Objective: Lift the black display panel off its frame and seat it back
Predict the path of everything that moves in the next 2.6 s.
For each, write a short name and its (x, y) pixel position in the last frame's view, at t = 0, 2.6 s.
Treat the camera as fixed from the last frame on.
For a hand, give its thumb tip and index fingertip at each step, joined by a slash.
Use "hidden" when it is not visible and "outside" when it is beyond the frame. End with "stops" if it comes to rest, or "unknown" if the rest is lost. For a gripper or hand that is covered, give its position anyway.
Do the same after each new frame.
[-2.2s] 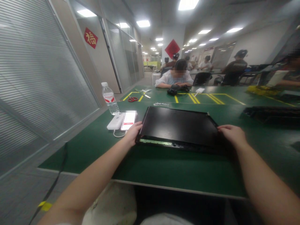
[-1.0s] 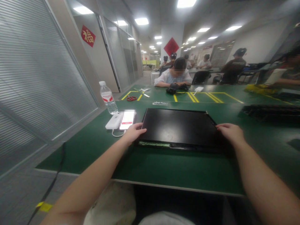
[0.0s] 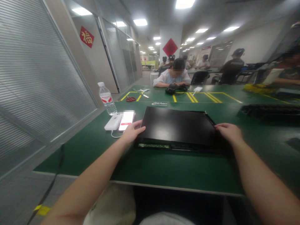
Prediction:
black display panel: (178, 125) (231, 119)
left hand: (149, 129)/(147, 122) (156, 151)/(158, 142)
right hand: (217, 128)/(215, 128) (240, 125)/(249, 125)

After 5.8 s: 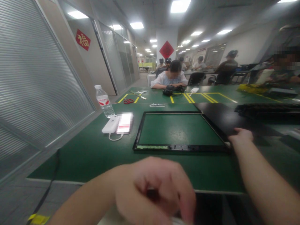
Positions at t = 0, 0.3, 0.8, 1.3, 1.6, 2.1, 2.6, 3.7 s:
black display panel: (230, 119) (229, 120) (228, 117) (212, 110) (198, 109) (184, 114) (168, 118) (176, 124)
left hand: outside/(173, 206) (161, 141)/(154, 141) (154, 134)/(151, 138) (152, 131)/(151, 131) (146, 132)/(147, 127) (132, 118)/(134, 117) (126, 119)/(127, 114) (144, 129)/(145, 119)
right hand: (232, 130)/(239, 128) (232, 129)/(237, 127) (236, 123)/(243, 122) (237, 119)/(241, 115) (234, 118)/(237, 114) (228, 118)/(225, 109) unknown

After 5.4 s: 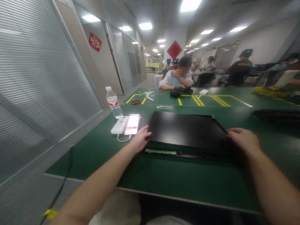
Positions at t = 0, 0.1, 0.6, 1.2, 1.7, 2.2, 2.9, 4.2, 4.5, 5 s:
left hand: (153, 134)/(153, 125) (153, 134)/(152, 125) (153, 134)/(151, 126) (153, 137)/(152, 129) stops

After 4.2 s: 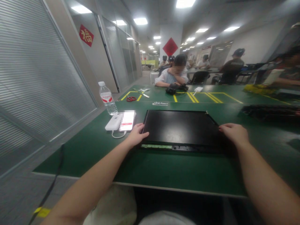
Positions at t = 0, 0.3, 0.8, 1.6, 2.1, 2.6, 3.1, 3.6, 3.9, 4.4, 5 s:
left hand: (148, 133)/(147, 127) (148, 133)/(147, 126) (148, 133)/(148, 127) (149, 134)/(148, 128) (149, 134)/(148, 129) (149, 134)/(147, 129) (149, 135)/(146, 130) (150, 135)/(147, 130) (151, 138)/(149, 129) (150, 144)/(151, 137) (149, 143)/(151, 137)

